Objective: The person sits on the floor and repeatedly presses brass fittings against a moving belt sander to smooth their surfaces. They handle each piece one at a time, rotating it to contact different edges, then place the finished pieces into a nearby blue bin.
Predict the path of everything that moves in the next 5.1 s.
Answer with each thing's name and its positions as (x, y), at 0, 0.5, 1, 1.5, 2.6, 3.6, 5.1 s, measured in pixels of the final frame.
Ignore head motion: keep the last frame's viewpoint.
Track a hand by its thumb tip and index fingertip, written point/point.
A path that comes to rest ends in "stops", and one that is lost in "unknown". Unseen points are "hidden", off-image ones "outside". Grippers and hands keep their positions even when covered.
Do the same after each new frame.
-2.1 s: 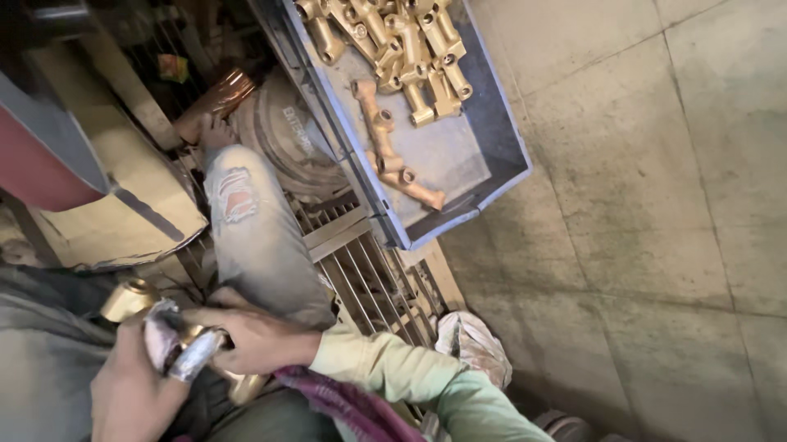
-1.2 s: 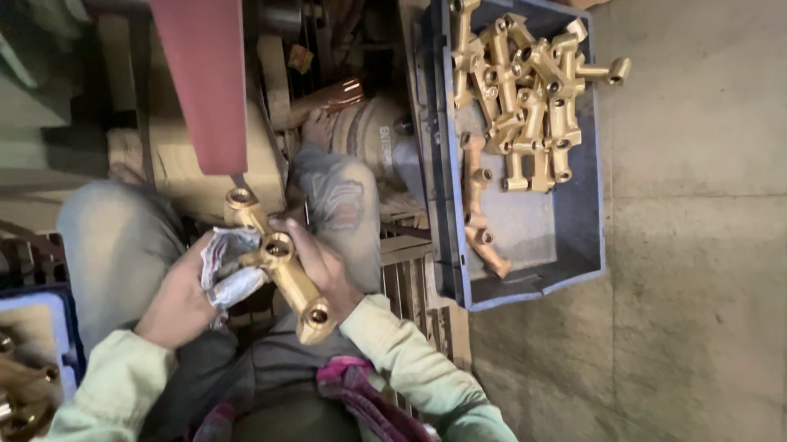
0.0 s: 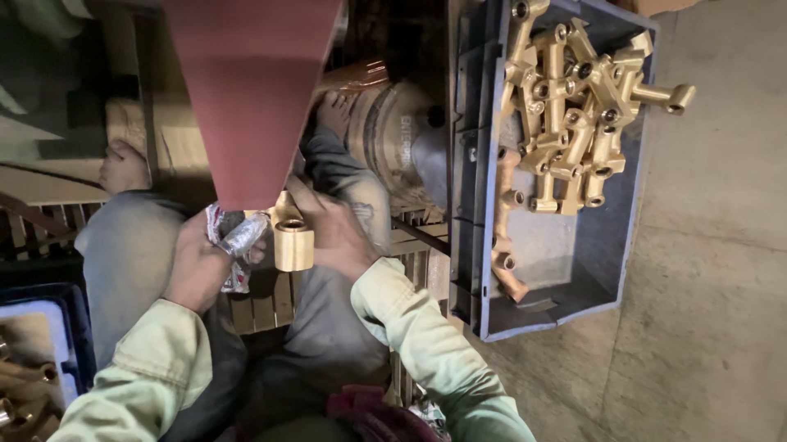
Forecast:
brass faucet fitting: (287, 223) (282, 229) (296, 321) (280, 321) (276, 215) (215, 217) (275, 297)
crumpled silvery-white rag: (232, 242) (231, 245) (226, 339) (162, 340) (259, 232) (111, 256) (176, 311)
left hand: (256, 224)/(256, 215) (251, 226)/(257, 216) (235, 347)/(221, 304) (185, 331)/(193, 289) (233, 190)/(255, 183) (162, 253)/(115, 235) (191, 300)/(186, 277)
right hand: (280, 243)/(284, 172) (274, 240)/(282, 179) (296, 344)/(307, 307) (363, 357)/(349, 287) (267, 246)/(308, 222) (288, 192)/(264, 185) (356, 294)/(334, 282)

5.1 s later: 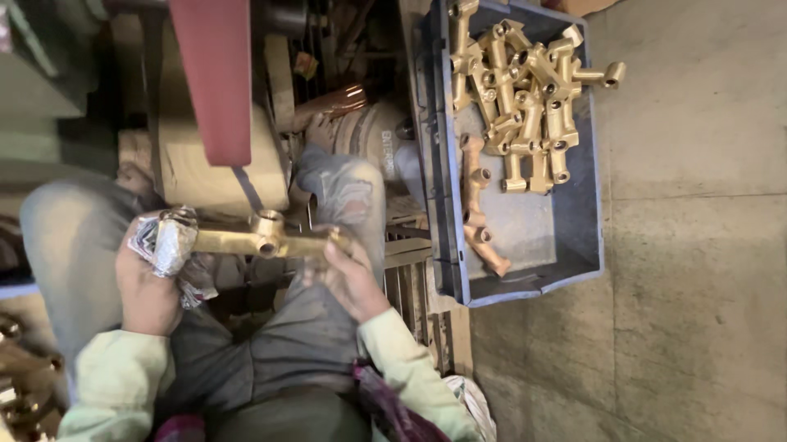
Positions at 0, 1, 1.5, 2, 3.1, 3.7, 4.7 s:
brass faucet fitting: (261, 242) (271, 187) (213, 210) (202, 190) (262, 258) (281, 234) (271, 180)
crumpled silvery-white rag: (170, 249) (238, 206) (135, 238) (122, 213) (192, 317) (235, 239) (223, 214)
left hand: (183, 238)/(179, 221) (214, 179)/(232, 166) (126, 217)/(132, 203) (108, 189)/(116, 175) (184, 290)/(178, 267) (249, 245)/(249, 219) (239, 204)/(239, 187)
right hand: (336, 240)/(316, 235) (273, 187)/(304, 169) (292, 197)/(289, 185) (277, 176)/(265, 179) (270, 281)/(265, 248) (276, 263)/(289, 192) (259, 216)/(269, 186)

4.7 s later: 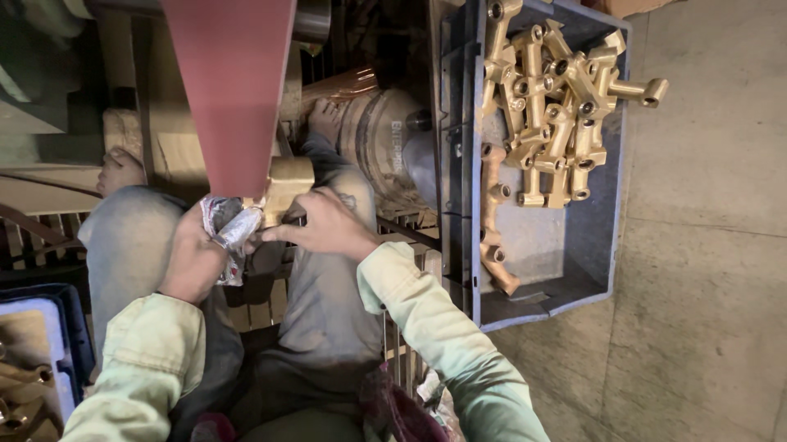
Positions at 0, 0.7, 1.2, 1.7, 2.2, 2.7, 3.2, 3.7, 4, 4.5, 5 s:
brass faucet fitting: (280, 196) (274, 202) (274, 207) (278, 245) (292, 285) (282, 211) (274, 195) (272, 205) (275, 209) (281, 263) (310, 305)
crumpled silvery-white rag: (229, 233) (230, 227) (228, 229) (228, 256) (237, 277) (234, 232) (230, 232) (229, 234) (234, 232) (245, 279) (272, 363)
left hand: (246, 222)/(247, 203) (246, 217)/(248, 201) (247, 214)/(247, 199) (249, 252)/(249, 232) (252, 281)/(254, 253) (252, 223)/(254, 210) (246, 224)/(250, 206) (246, 220)/(251, 207) (244, 223)/(253, 204) (243, 283)/(243, 254) (296, 368)/(268, 322)
right hand: (267, 237)/(278, 202) (274, 193)/(270, 197) (274, 171)/(272, 193) (275, 206)/(260, 238) (284, 299)/(302, 241) (277, 235)/(275, 199) (275, 233)/(281, 180) (273, 209)/(272, 185) (280, 189)/(272, 209) (301, 242)/(274, 248) (286, 349)/(324, 295)

